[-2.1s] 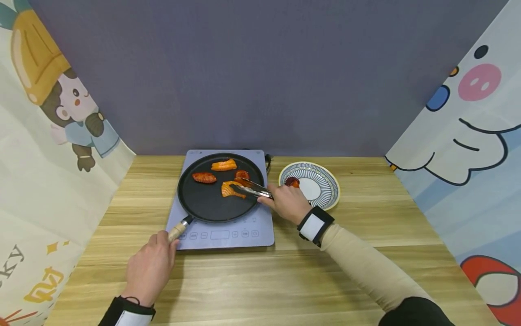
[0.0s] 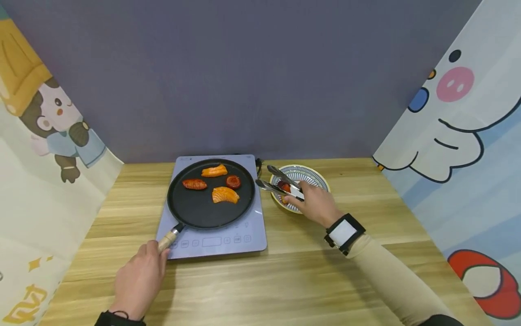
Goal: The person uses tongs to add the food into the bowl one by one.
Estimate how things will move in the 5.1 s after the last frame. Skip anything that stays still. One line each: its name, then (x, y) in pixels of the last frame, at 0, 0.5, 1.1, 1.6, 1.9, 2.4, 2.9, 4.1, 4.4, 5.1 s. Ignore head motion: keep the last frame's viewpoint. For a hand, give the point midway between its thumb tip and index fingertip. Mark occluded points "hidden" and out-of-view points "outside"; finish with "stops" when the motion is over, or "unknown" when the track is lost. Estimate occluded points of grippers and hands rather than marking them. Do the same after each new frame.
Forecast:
metal tongs: (281, 184) (288, 188) (297, 195) (301, 197) (300, 199) (303, 200) stops
right hand: (295, 196) (302, 200) (312, 206) (315, 209) (315, 213) (315, 213) (321, 214) stops

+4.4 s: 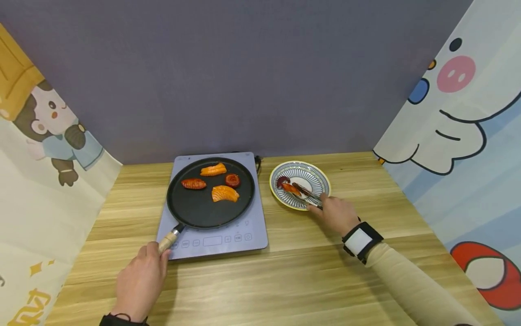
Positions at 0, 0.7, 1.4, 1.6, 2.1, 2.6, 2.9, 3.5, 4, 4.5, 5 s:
metal tongs: (304, 196) (306, 196) (306, 194) (306, 194) (302, 187) (287, 184) (277, 182) (261, 183) (240, 190) (225, 199) (211, 202)
red glazed chicken wing: (291, 189) (293, 189) (293, 187) (293, 186) (287, 180) (271, 176) (261, 175) (243, 175) (221, 184) (205, 194) (193, 198)
right hand: (319, 208) (322, 207) (322, 208) (322, 206) (319, 200) (304, 197) (294, 193) (277, 193) (257, 200) (240, 207) (228, 210)

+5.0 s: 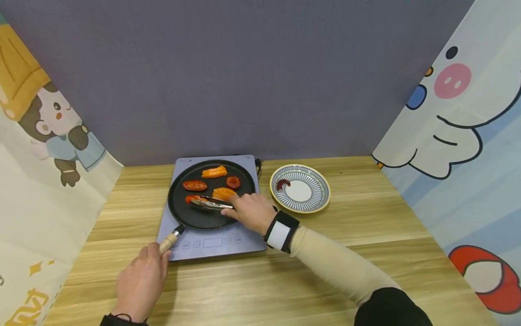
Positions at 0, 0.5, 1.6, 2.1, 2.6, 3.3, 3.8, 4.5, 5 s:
metal tongs: (212, 204) (206, 204) (210, 203) (209, 204) (210, 202) (216, 201) (229, 192) (245, 189) (255, 189)
right hand: (229, 212) (223, 211) (226, 213) (224, 213) (225, 211) (228, 209) (244, 202) (258, 195) (268, 199)

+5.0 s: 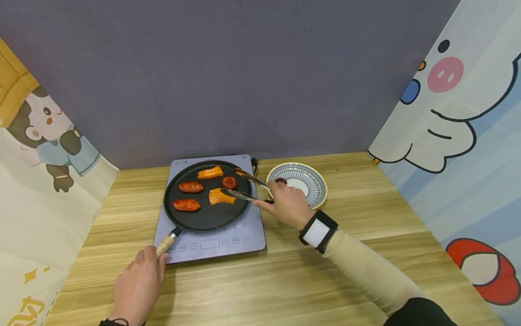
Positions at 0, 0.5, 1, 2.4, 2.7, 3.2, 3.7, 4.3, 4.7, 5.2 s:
metal tongs: (251, 188) (260, 188) (268, 187) (290, 186) (294, 187) (295, 189) (294, 189) (296, 190) (294, 192) (298, 194)
right hand: (265, 198) (272, 198) (279, 194) (304, 196) (308, 200) (307, 203) (308, 204) (307, 203) (307, 205) (312, 205)

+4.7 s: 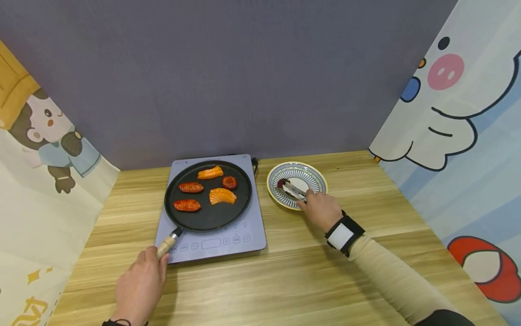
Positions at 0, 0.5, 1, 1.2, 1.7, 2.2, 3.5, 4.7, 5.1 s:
metal tongs: (295, 191) (298, 193) (296, 190) (296, 189) (298, 188) (296, 187) (294, 186) (285, 184) (277, 186)
dark red octopus tentacle: (282, 183) (282, 182) (281, 182) (281, 181) (282, 180) (283, 179) (280, 178) (270, 175) (261, 177)
right hand: (307, 204) (312, 204) (308, 203) (309, 202) (311, 200) (308, 198) (308, 197) (302, 196) (295, 198)

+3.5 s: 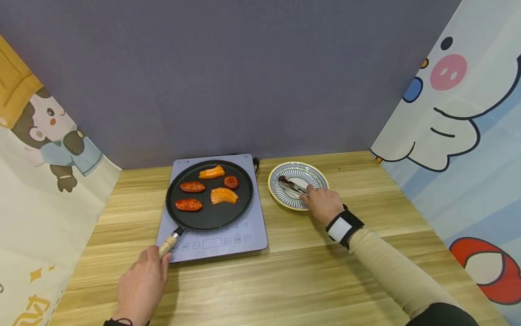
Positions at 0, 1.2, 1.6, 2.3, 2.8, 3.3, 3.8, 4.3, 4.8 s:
metal tongs: (296, 187) (286, 184) (278, 186) (268, 194) (257, 202) (245, 208) (239, 211) stops
dark red octopus tentacle: (282, 178) (272, 175) (262, 177) (249, 185) (236, 194) (224, 202) (218, 206) stops
right hand: (309, 197) (304, 196) (296, 198) (286, 203) (276, 210) (265, 215) (258, 217) stops

